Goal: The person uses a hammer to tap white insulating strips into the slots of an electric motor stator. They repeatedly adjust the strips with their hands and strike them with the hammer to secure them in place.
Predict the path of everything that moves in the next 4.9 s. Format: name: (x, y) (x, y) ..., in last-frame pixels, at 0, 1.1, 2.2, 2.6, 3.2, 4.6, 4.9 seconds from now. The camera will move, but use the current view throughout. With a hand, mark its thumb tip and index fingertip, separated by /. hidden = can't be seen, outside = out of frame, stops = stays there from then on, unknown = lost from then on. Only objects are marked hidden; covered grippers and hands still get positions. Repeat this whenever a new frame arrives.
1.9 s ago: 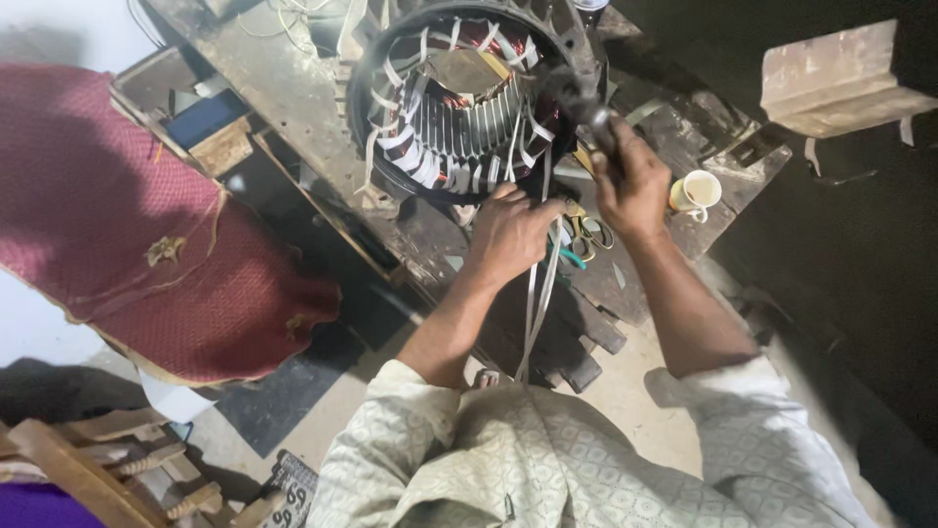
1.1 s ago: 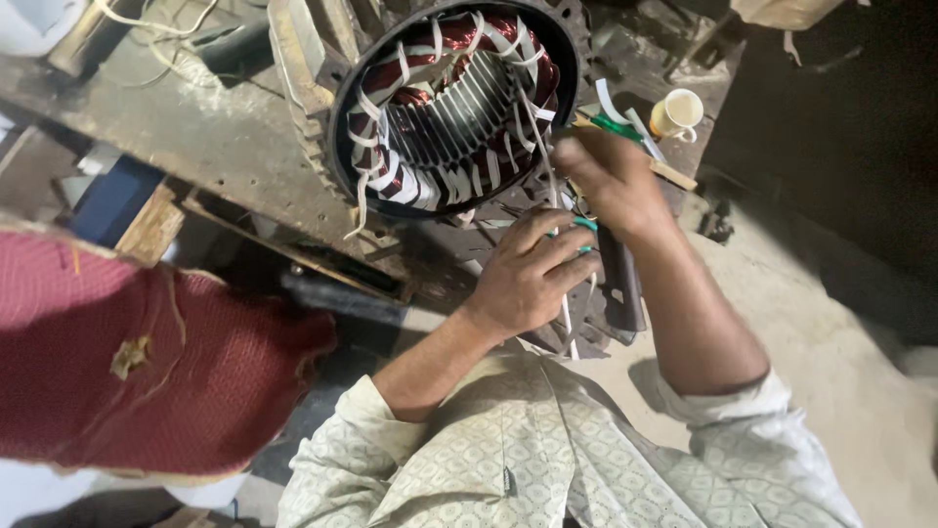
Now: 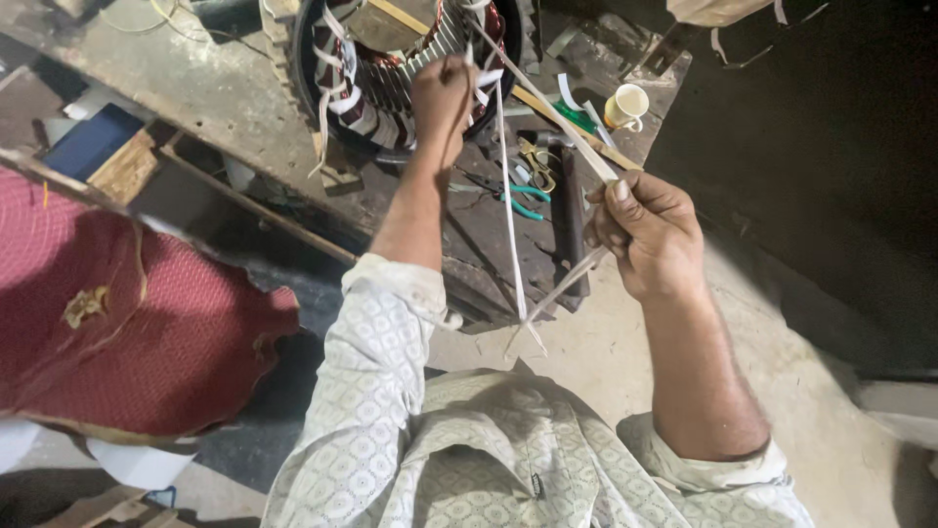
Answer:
ball-peen hammer: (569, 208) (569, 208) (569, 208) (569, 208) (569, 208) (546, 184) (562, 135)
long white insulating strip: (579, 147) (564, 163) (423, 227) (420, 221) (437, 203) (466, 111) (468, 122)
left hand: (474, 71)/(476, 67) (437, 88)/(411, 61) (344, 422)/(343, 417) (334, 437)/(335, 432) (403, 234)/(395, 213) (475, 140)/(476, 156) (491, 151)/(479, 159)
right hand: (620, 181)/(600, 197) (621, 255)/(613, 256) (508, 86)/(528, 69) (530, 56)/(548, 37) (470, 230)/(475, 219) (537, 155)/(550, 147) (556, 131)/(561, 121)

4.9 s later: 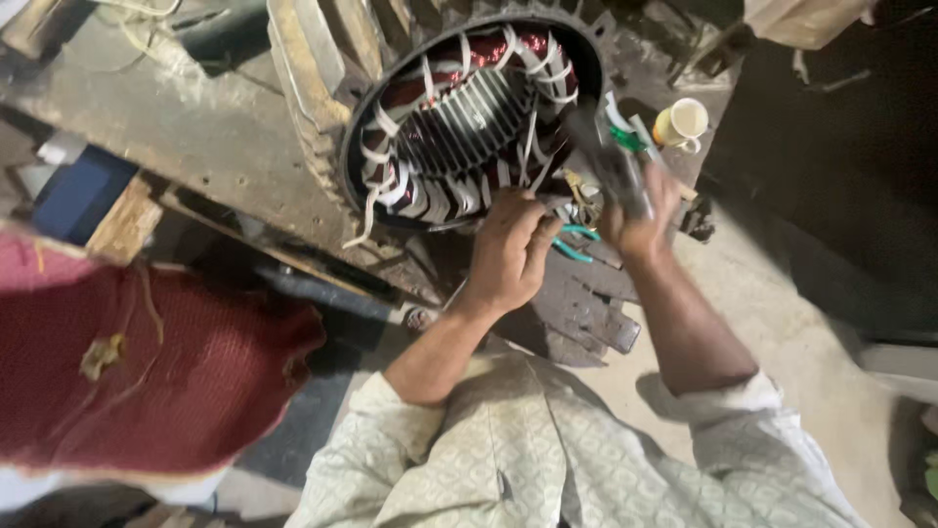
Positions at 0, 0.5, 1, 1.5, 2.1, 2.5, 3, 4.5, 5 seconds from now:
ball-peen hammer: (623, 176) (637, 159) (623, 179) (639, 176) (589, 160) (586, 163) (609, 227) hidden hidden
long white insulating strip: (528, 183) (531, 190) (525, 196) (522, 191) (536, 194) (550, 191) (544, 186) (573, 140) (586, 152)
left hand: (558, 220)/(540, 224) (560, 222)/(546, 223) (555, 231)/(540, 234) (556, 239)/(538, 238) (570, 244)/(563, 235) (579, 250)/(572, 236) (559, 244)/(556, 233) (498, 107)/(470, 81) (519, 120)/(497, 90)
right hand: (618, 172)/(621, 159) (645, 146)/(616, 151) (626, 160)/(600, 178) (621, 178)/(615, 184) (561, 185)/(531, 152) (555, 169)/(519, 142) (574, 207)/(581, 195) (612, 162)/(598, 178) (612, 186)/(602, 200)

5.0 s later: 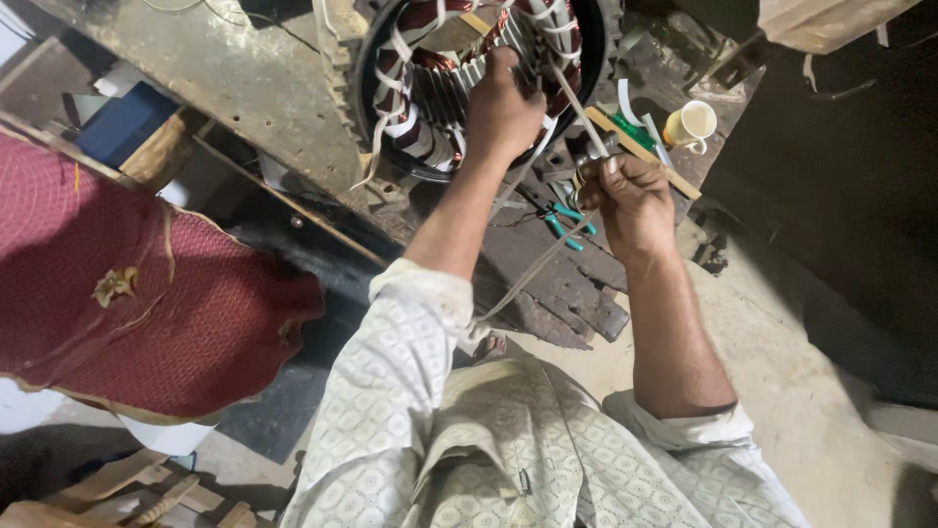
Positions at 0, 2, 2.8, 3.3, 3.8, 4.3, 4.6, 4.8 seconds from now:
long white insulating strip: (589, 132) (498, 281) (484, 236) (611, 141) (412, 217) (591, 119) (596, 114) (526, 136)
left hand: (531, 99)/(514, 70) (492, 320)/(472, 292) (457, 340)/(449, 325) (520, 88)/(517, 46) (254, 456)/(243, 462) (496, 115)/(480, 104) (528, 98)/(511, 117) (521, 170)/(498, 197)
right hand: (609, 163)/(598, 175) (526, 194)/(518, 205) (555, 210)/(551, 222) (646, 177)/(640, 186) (628, 173)/(622, 178) (629, 175)/(630, 174) (652, 179)/(650, 176) (633, 181)/(643, 158)

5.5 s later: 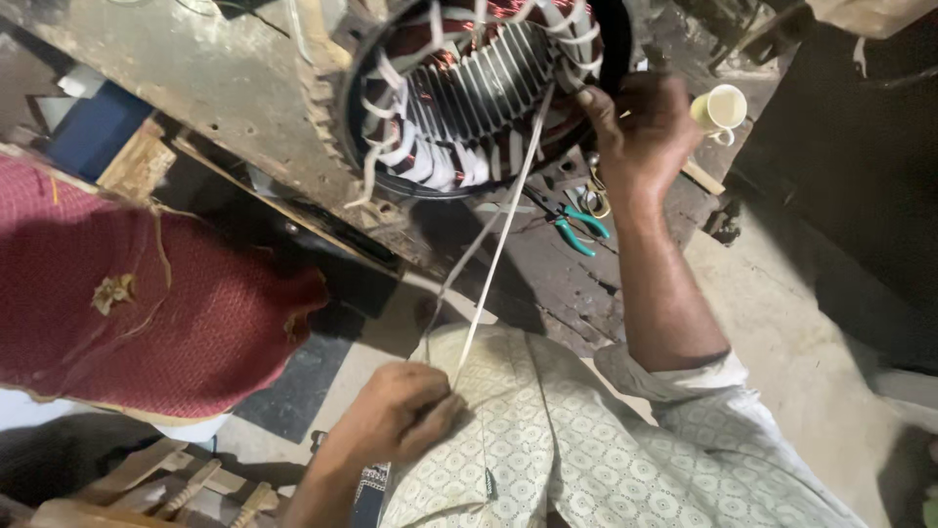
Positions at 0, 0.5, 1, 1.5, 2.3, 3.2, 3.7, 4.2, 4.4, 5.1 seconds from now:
ball-peen hammer: (635, 209) (635, 209) (614, 191) (647, 212) (630, 228) (640, 200) (652, 198) (644, 189) (586, 231) (608, 215)
long white insulating strip: (506, 227) (546, 216) (554, 233) (502, 225) (465, 143) (481, 139) (510, 196) (545, 187) (547, 185) (546, 159)
left hand: (462, 407)/(437, 423) (529, 264)/(524, 254) (564, 214)/(566, 216) (495, 254)/(462, 256) (435, 236)/(396, 231) (435, 233)/(408, 230) (601, 289)/(580, 278) (594, 284)/(579, 280) (581, 284)/(576, 277) (571, 285)/(549, 279)
right hand: (606, 84)/(628, 78) (546, 268)/(565, 272) (603, 214)/(626, 181) (642, 219)/(648, 193) (617, 226)/(631, 199) (622, 203)/(637, 175) (646, 185)/(634, 160) (623, 170)/(583, 138) (581, 219)/(528, 201) (586, 198)/(594, 174)

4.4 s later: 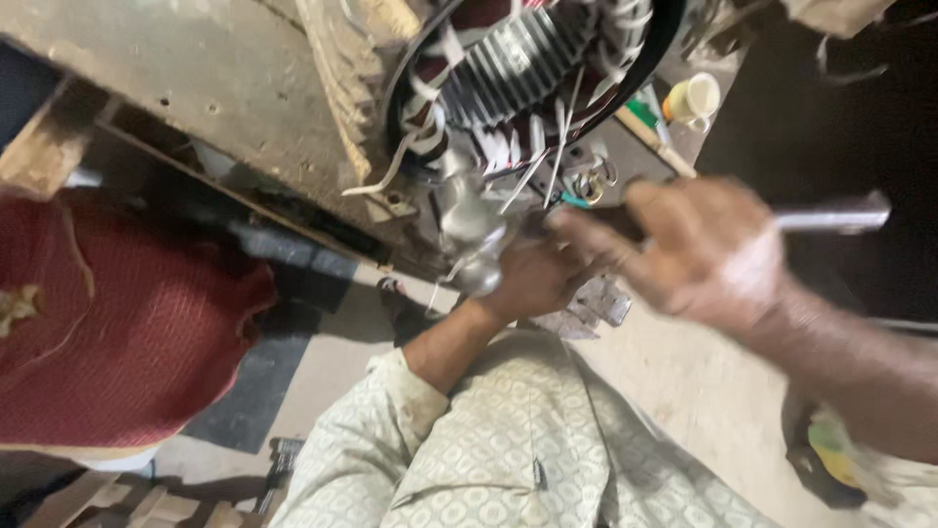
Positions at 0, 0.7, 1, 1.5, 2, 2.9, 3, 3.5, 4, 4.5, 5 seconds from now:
ball-peen hammer: (623, 223) (641, 205) (633, 209) (662, 170) (678, 162) (664, 163) (683, 160) (600, 188) (645, 228) stops
long white insulating strip: (554, 173) (559, 147) (555, 152) (545, 170) (534, 179) (541, 171) (545, 168) (556, 169) (546, 167) (564, 151) (578, 158)
left hand: (592, 274)/(585, 267) (588, 275)/(564, 270) (585, 276)/(557, 272) (586, 275)/(559, 272) (576, 274)/(550, 276) (603, 241)/(574, 251) (608, 239)/(581, 247) (621, 228)/(585, 240) (611, 235)/(583, 243) (645, 258)/(621, 262) (652, 306)/(609, 277)
right hand: (617, 211)/(561, 193) (619, 188)/(625, 164) (626, 183)/(596, 158) (657, 165)/(612, 134) (644, 159)/(629, 125) (632, 171)/(656, 137) (638, 164)/(673, 127) (579, 160)/(575, 147) (595, 76)/(567, 64) (614, 59)/(601, 54) (589, 133)/(581, 148)

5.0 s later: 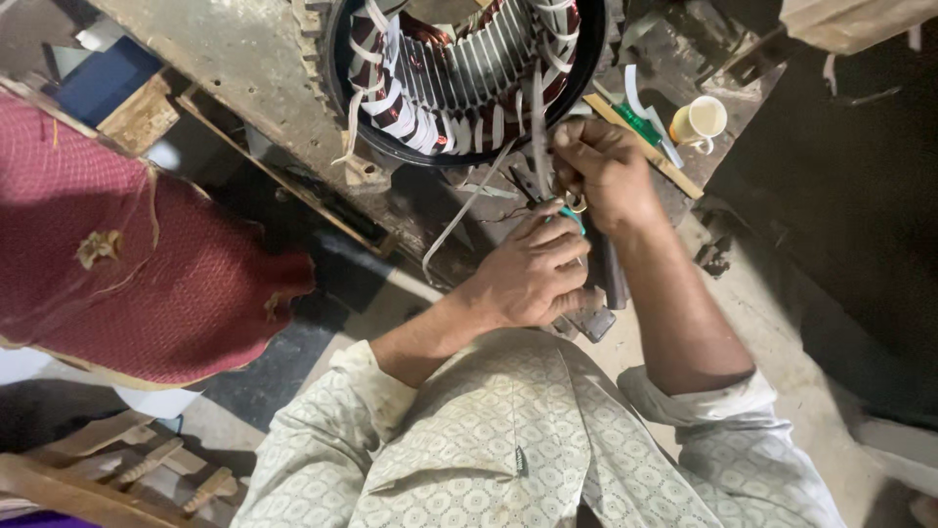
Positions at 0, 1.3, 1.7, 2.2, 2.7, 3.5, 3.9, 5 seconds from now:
long white insulating strip: (541, 154) (566, 130) (542, 118) (395, 232) (454, 196) (486, 153) (481, 162) (505, 153)
left hand: (598, 304)/(564, 273) (514, 96)/(488, 41) (489, 150)/(487, 142) (182, 420)/(216, 419) (351, 338)/(339, 338) (475, 183)/(477, 147) (470, 207)/(461, 179) (502, 179)/(501, 181)
right hand: (560, 136)/(554, 150) (586, 153)/(567, 172) (573, 142)/(557, 163) (578, 128)/(561, 154) (566, 154)/(561, 176) (570, 168)/(564, 178) (564, 171)/(554, 172) (548, 142)/(545, 144)

